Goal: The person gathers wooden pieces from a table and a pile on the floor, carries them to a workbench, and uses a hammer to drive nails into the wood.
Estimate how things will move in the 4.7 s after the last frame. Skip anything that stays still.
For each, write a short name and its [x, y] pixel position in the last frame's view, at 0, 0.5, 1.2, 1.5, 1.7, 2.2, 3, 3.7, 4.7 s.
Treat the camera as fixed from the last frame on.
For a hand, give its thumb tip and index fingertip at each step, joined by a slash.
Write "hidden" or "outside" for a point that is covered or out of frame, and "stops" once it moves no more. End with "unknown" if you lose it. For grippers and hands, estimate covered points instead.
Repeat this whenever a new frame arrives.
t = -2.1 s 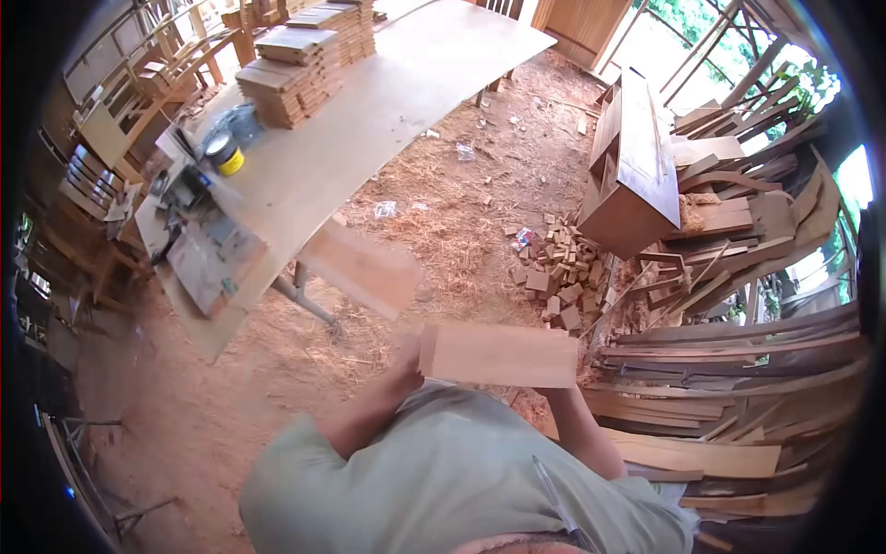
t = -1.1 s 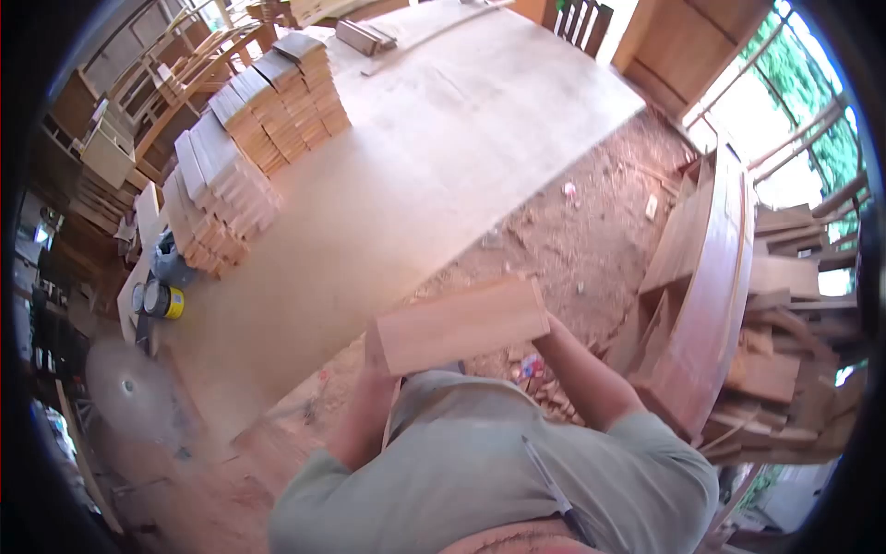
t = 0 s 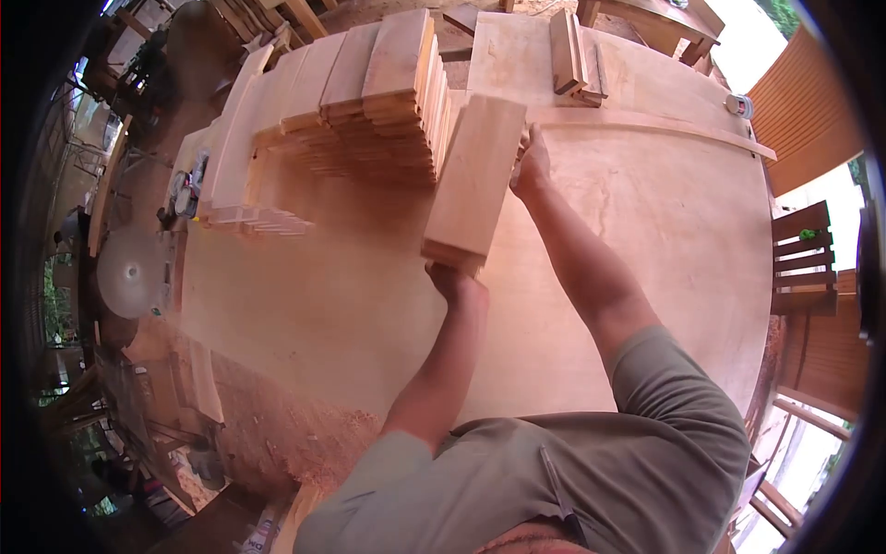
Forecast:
stack of flat wooden boards: [475, 180] [461, 98] [469, 105] stops
left hand: [436, 242]/[441, 232] [441, 159]/[451, 149] [297, 340]/[290, 352] [305, 363]/[317, 375] [307, 358]/[318, 367] [315, 360]/[325, 365] [321, 361]/[331, 355] [415, 472]/[423, 475] [302, 455]/[314, 456]
right hand: [519, 130]/[501, 136] [501, 128]/[476, 140] [691, 416]/[689, 428] [671, 420]/[658, 412] [672, 412]/[660, 405] [679, 394]/[665, 390] [629, 393]/[643, 402] [487, 403]/[492, 399] [384, 334]/[409, 305]

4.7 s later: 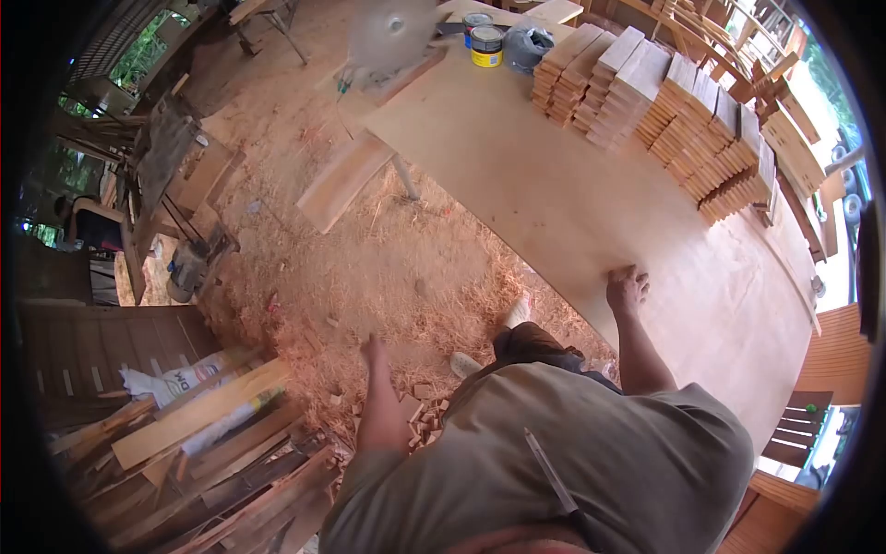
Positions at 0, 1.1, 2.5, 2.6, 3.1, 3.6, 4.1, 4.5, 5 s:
left hand: [371, 330]/[380, 340] [362, 115]/[356, 131] [337, 367]/[331, 372] [316, 373]/[315, 380] [258, 281]/[264, 285] [236, 330]/[241, 339] [193, 239]/[196, 247] [187, 148]/[187, 154] [224, 142]/[222, 152]
right hand: [608, 270]/[634, 264] [606, 238]/[636, 243] [592, 218]/[617, 223] [561, 212]/[586, 212] [369, 227]/[381, 236] [221, 173]/[230, 175] [265, 188]/[278, 193] [237, 173]/[247, 173] [262, 47]/[267, 44]

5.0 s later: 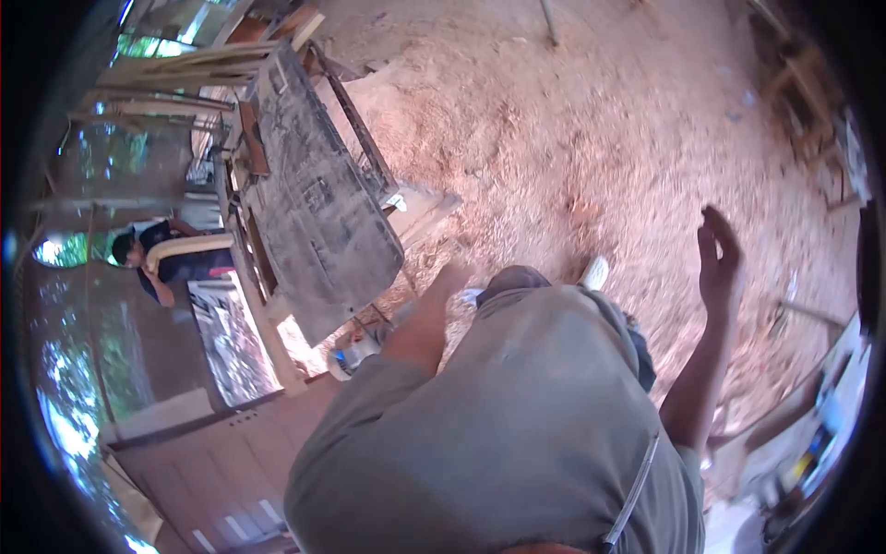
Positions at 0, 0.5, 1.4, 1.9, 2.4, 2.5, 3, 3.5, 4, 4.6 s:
left hand: [473, 270]/[459, 271] [470, 225]/[471, 227] outside outside outside outside outside [299, 17]/[303, 22] [287, 29]/[290, 29] [283, 91]/[285, 91]
right hand: [700, 232]/[704, 213] [656, 149]/[660, 160] outside outside outside outside outside outside [281, 23]/[284, 26] [293, 55]/[299, 54]

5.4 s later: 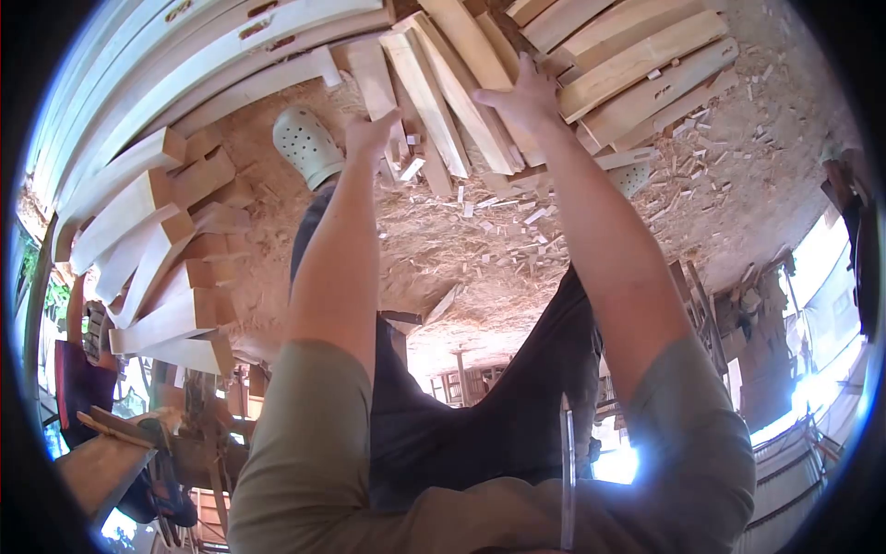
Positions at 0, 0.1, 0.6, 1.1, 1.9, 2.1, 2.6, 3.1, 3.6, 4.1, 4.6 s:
bundle of curved wooden slats: [454, 94] [456, 92] [474, 102] [453, 130] [683, 282] [666, 352] [665, 425] [662, 416] [699, 434] [687, 373] [714, 357]
single curved wooden slat: hidden hidden hidden hidden hidden hidden [563, 158] [563, 158] [563, 158] [563, 158] [652, 203]
left hand: [398, 115]/[381, 117] [405, 118]/[386, 121] [441, 107]/[426, 112] [434, 136]/[421, 127] [653, 355]/[632, 332] [621, 413]/[608, 418] [543, 509]/[550, 501] [455, 539]/[444, 503] [575, 494]/[581, 469] [533, 140]/[522, 119] [584, 236]/[577, 223]
right hand: [478, 95]/[532, 53] [466, 91]/[516, 59] [504, 39]/[506, 48] [494, 87]/[484, 100] [685, 248]/[658, 231] [680, 312]/[652, 307] [691, 373]/[638, 431] [725, 369]/[678, 427] [743, 365]/[712, 401] [719, 307]/[697, 364] [739, 303]/[707, 306]

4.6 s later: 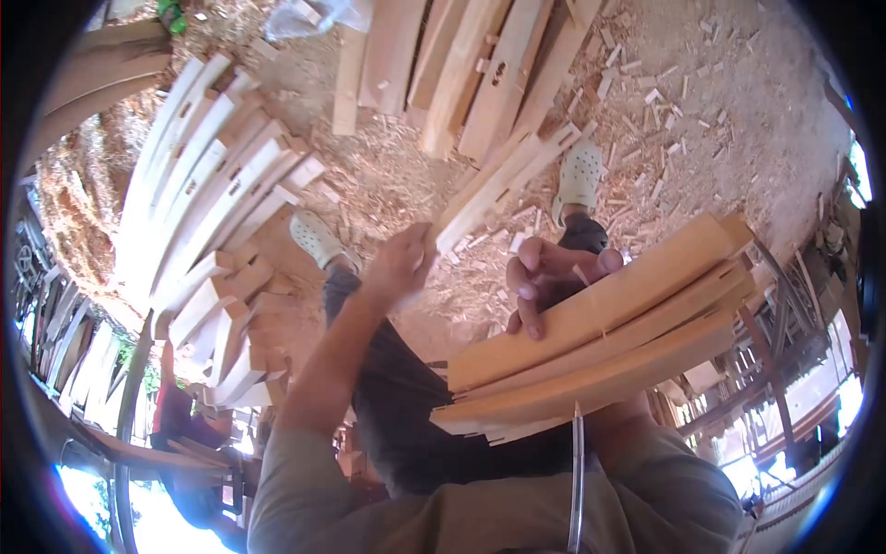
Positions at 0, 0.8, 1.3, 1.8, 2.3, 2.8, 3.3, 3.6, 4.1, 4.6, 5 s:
bundle of curved wooden slats: [595, 337] [585, 301] [577, 289] [569, 340] [743, 436] [754, 534] outside outside outside [551, 545] [538, 541]
single curved wooden slat: [485, 191] [537, 326] [543, 302] [524, 362] [738, 451] hidden hidden hidden hidden hidden hidden
pair of wooden slats: [371, 66] [369, 59] [383, 73] [327, 227] [774, 372] [767, 513] outside outside [556, 551] [546, 540] [531, 539]
left hand: [435, 251]/[428, 243] [373, 90]/[341, 97] [395, 94]/[371, 90] [332, 253]/[332, 260] [605, 545]/[624, 505] outside/[728, 545] outside outside [591, 541]/[580, 538] [593, 524]/[582, 517] [561, 525]/[551, 520]
right hand: [623, 248]/[530, 272] [577, 239]/[535, 312] [584, 215]/[539, 290] [578, 248]/[543, 323] [779, 364]/[764, 376] unknown

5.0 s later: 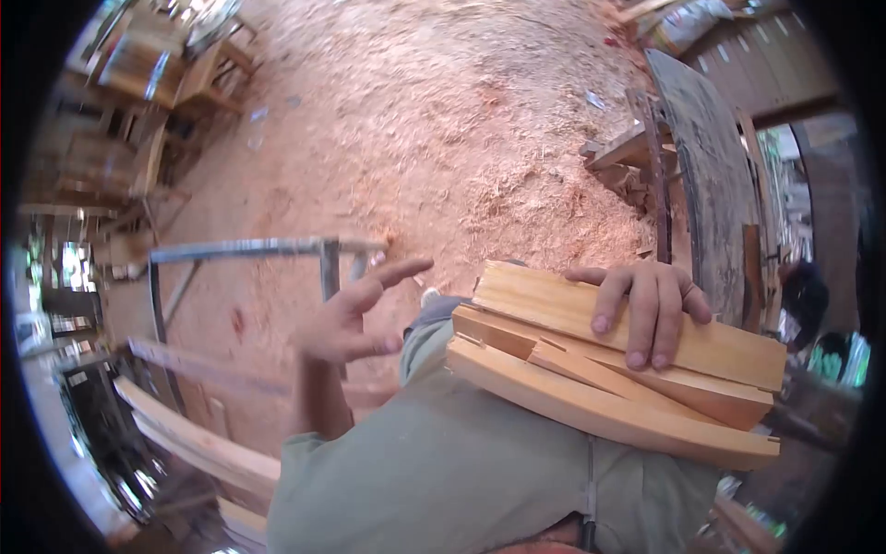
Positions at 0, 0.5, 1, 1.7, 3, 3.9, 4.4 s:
bundle of curved wooden slats: [616, 364] [641, 47] outside outside outside outside outside
pair of wooden slats: [626, 325] [642, 37] outside outside outside outside outside
left hand: [398, 338]/[419, 264] [382, 83]/[369, 92] [387, 108]/[389, 114] outside outside outside outside
right hand: [706, 313]/[659, 366] [686, 41]/[662, 52] outside outside outside outside outside

